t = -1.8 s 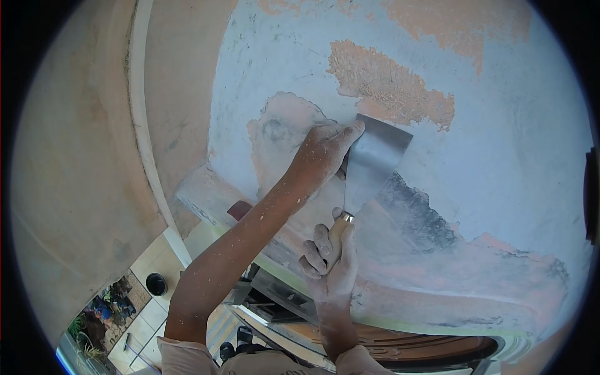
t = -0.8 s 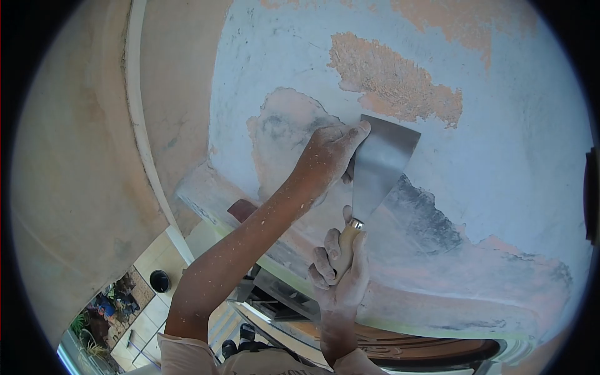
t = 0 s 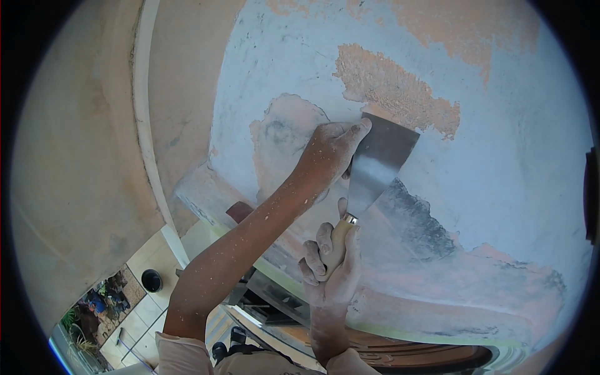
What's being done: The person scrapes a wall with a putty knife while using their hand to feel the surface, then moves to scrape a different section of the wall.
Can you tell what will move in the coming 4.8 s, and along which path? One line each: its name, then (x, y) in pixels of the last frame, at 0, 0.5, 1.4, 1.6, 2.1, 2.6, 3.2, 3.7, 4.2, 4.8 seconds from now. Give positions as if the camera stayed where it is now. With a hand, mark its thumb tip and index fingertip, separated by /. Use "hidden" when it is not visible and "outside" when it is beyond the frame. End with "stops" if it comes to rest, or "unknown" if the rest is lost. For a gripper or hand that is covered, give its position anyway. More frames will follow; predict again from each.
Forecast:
wide putty knife with wooden handle: (368, 184) (373, 183) (381, 188) (380, 193) (372, 186) (374, 188) (376, 172) (372, 178) (373, 179) (377, 190)
right hand: (358, 232)/(340, 204) (362, 234)/(363, 206) (367, 232)/(396, 199) (366, 232)/(394, 200) (355, 230)/(385, 199) (357, 230)/(386, 200) (360, 224)/(387, 193) (358, 228)/(386, 197) stops

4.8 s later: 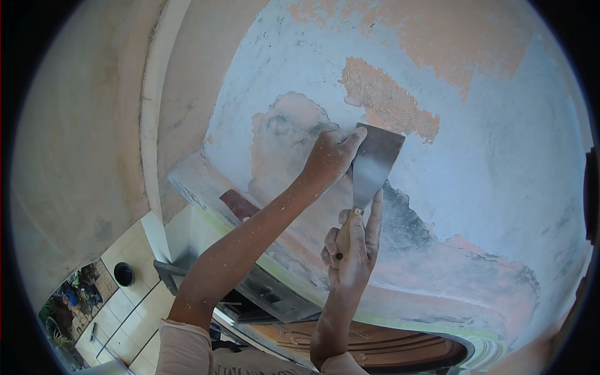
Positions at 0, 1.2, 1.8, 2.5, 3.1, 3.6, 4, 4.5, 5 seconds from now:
wide putty knife with wooden handle: (367, 181) (374, 183) (374, 178) (386, 180) (383, 187) (388, 190) (388, 178) (382, 180) (378, 174)
left hand: (361, 125)/(355, 152) (369, 128)/(360, 157) (369, 126)/(368, 149) (381, 127)/(377, 152) (377, 138)/(375, 166) (385, 141)/(382, 170) (385, 136)/(382, 164) (379, 137)/(374, 155) (369, 146)/(355, 147)
right hand: (357, 213)/(377, 189) (364, 215)/(383, 191) (365, 215)/(385, 190) (378, 214)/(396, 192) (374, 220)/(391, 198) (380, 224)/(398, 200) (380, 217)/(396, 194) (376, 218)/(389, 193) (372, 212)/(382, 186)

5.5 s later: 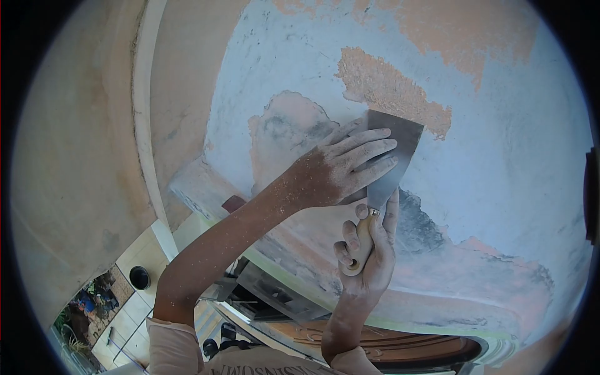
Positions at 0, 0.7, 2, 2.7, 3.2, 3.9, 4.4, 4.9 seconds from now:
wide putty knife with wooden handle: (383, 177) (382, 179) (386, 177) (387, 178) (386, 177) (386, 179) (384, 174) (401, 208)
left hand: (369, 190)/(391, 162) (379, 189)/(389, 153) (382, 183)/(387, 146) (385, 175)/(384, 142) (385, 177)/(385, 143) (383, 178)/(385, 145) (383, 176)/(384, 143) (392, 201)/(400, 173)
right hand: (377, 219)/(389, 189) (376, 224)/(386, 192) (383, 221)/(396, 191) (384, 223)/(397, 191) (383, 222)/(396, 190) (382, 223)/(393, 192) (380, 219)/(395, 190) (399, 247)/(407, 214)

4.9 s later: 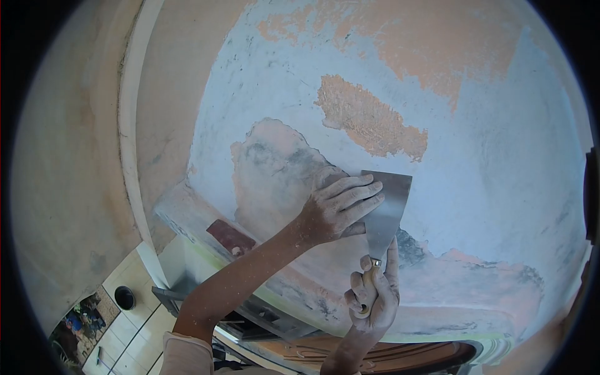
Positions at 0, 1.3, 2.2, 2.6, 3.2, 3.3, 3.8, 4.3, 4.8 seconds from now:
wide putty knife with wooden handle: (381, 229) (393, 224) (395, 217) (396, 218) (399, 222) (398, 219) (397, 216) (396, 216) (393, 220)
left hand: (372, 222)/(379, 195) (385, 217)/(393, 189) (390, 210)/(395, 182) (392, 210)/(399, 182) (392, 209)/(399, 185) (391, 207)/(398, 183) (393, 208)/(397, 180) (391, 208)/(397, 179) (387, 210)/(393, 182)
right hand: (380, 265)/(387, 233) (389, 262)/(397, 231) (393, 257)/(398, 224) (397, 260)/(400, 227) (398, 259)/(402, 225) (398, 259)/(402, 226) (399, 258)/(404, 225) (398, 257)/(403, 225) (396, 260)/(398, 228)

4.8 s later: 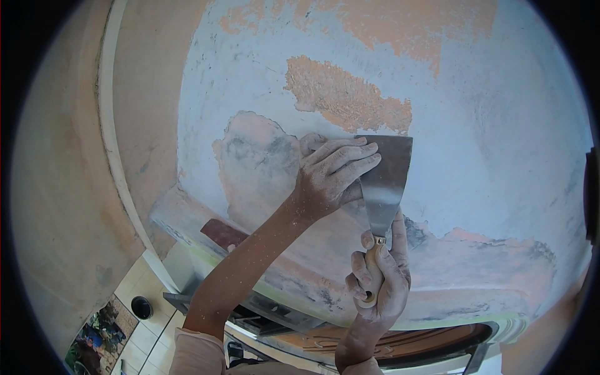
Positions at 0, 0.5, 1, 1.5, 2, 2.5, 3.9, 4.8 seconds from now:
left hand: (376, 192)/(377, 161) (368, 183)/(370, 157) (367, 177)/(370, 152) (368, 176)/(374, 153) (366, 169)/(374, 149) (368, 168)/(377, 151) (375, 174)/(384, 155) (356, 166)/(361, 150)
right hand: (387, 247)/(390, 211) (376, 243)/(385, 207) (378, 241)/(386, 206) (379, 243)/(388, 206) (381, 239)/(388, 205) (382, 240)/(390, 205) (391, 243)/(395, 208) (373, 239)/(378, 202)

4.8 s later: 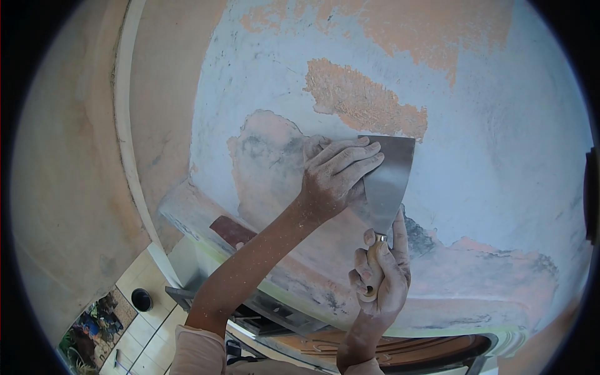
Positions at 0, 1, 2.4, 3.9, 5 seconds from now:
wide putty knife with wooden handle: (384, 202) (373, 199) (430, 218) (434, 209) (434, 210)
left hand: (370, 171)/(377, 155) (354, 166)/(368, 152) (419, 193)/(430, 173) (418, 180)/(434, 165) (414, 172)/(436, 158)
right hand: (384, 243)/(390, 207) (371, 245)/(380, 208) (432, 260)/(431, 225) (438, 254)/(435, 218) (435, 251)/(434, 215)

